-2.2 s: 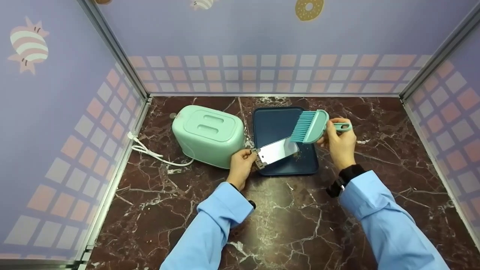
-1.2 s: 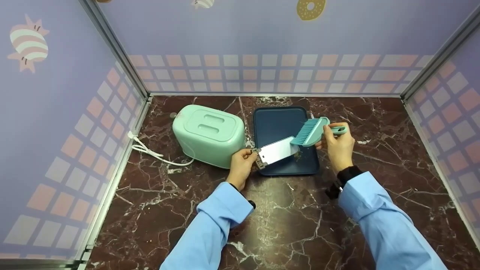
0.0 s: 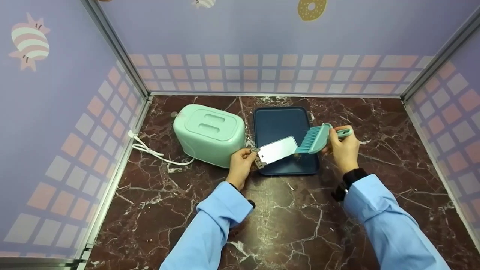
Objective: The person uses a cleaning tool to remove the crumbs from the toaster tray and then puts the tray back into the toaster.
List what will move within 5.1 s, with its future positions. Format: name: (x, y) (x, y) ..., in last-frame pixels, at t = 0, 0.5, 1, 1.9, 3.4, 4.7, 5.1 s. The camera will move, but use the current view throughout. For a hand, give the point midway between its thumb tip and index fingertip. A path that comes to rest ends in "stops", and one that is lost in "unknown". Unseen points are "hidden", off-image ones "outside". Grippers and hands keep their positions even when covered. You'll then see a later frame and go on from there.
teal hand brush: (319, 139) (321, 139) (322, 134) (289, 132) (306, 131) (322, 126) (312, 125)
right hand: (329, 127) (331, 127) (332, 123) (299, 123) (314, 123) (330, 120) (322, 119)

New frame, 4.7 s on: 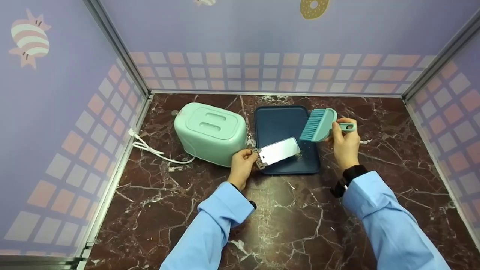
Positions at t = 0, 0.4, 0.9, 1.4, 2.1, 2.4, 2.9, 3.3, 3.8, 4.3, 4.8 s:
teal hand brush: (323, 125) (314, 124) (289, 132) (284, 137) (295, 136) (300, 135) (308, 133) (314, 132) (317, 132) (320, 132) (318, 128)
right hand: (332, 119) (323, 118) (300, 124) (294, 129) (303, 128) (308, 126) (316, 124) (322, 123) (325, 123) stops

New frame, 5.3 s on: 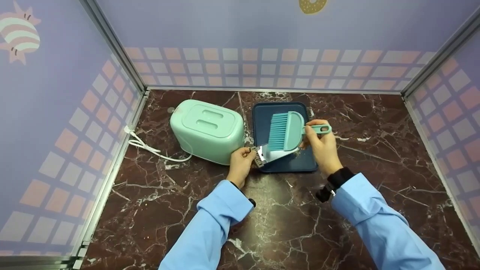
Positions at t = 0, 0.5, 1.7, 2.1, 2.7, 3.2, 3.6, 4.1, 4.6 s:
teal hand brush: (293, 130) (283, 137) (303, 136) (311, 136) (315, 134) (318, 133) (320, 130) (316, 125) (315, 124)
right hand: (304, 122) (294, 128) (311, 127) (319, 127) (322, 126) (325, 125) (328, 124) (324, 121) (321, 120)

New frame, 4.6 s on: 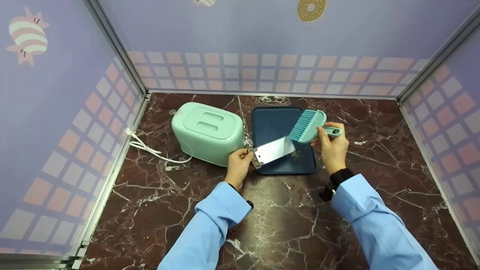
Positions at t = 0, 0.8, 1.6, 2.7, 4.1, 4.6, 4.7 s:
teal hand brush: (313, 127) (313, 136) (314, 140) (306, 132) (283, 133) (296, 130) (300, 129)
right hand: (318, 123) (319, 129) (321, 133) (317, 125) (293, 127) (305, 124) (309, 123)

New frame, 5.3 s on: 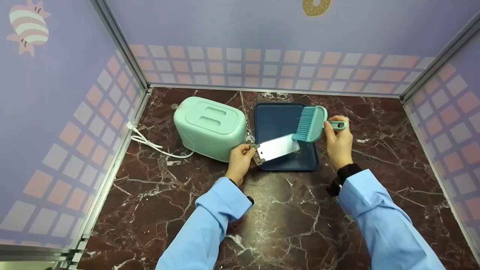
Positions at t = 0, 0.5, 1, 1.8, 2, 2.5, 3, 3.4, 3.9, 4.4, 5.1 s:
metal toaster crumb tray: (276, 148) (275, 147) (277, 148) (276, 156) (272, 158) (275, 151) (276, 149) (276, 149) (276, 148) (275, 151) (260, 154)
teal hand brush: (316, 124) (320, 124) (311, 122) (284, 135) (287, 136) (302, 133) (313, 131) (318, 130) (321, 126) (300, 128) (284, 142)
right hand: (325, 118) (329, 119) (322, 118) (294, 126) (297, 127) (311, 124) (322, 123) (327, 122) (332, 120) (312, 121) (294, 132)

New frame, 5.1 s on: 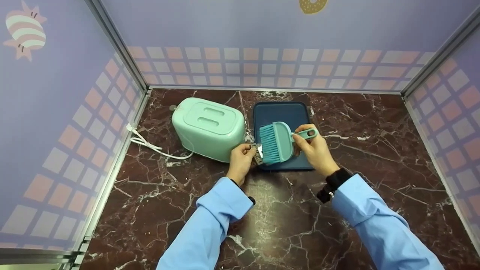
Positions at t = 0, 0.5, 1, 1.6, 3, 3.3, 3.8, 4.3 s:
metal toaster crumb tray: (259, 154) (271, 149) (274, 148) stops
teal hand brush: (283, 141) (299, 139) (309, 137) (312, 136) (315, 122) (313, 123) (315, 134) (317, 135)
right hand: (293, 131) (308, 129) (317, 127) (320, 127) (324, 118) (321, 120) (323, 127) (325, 128)

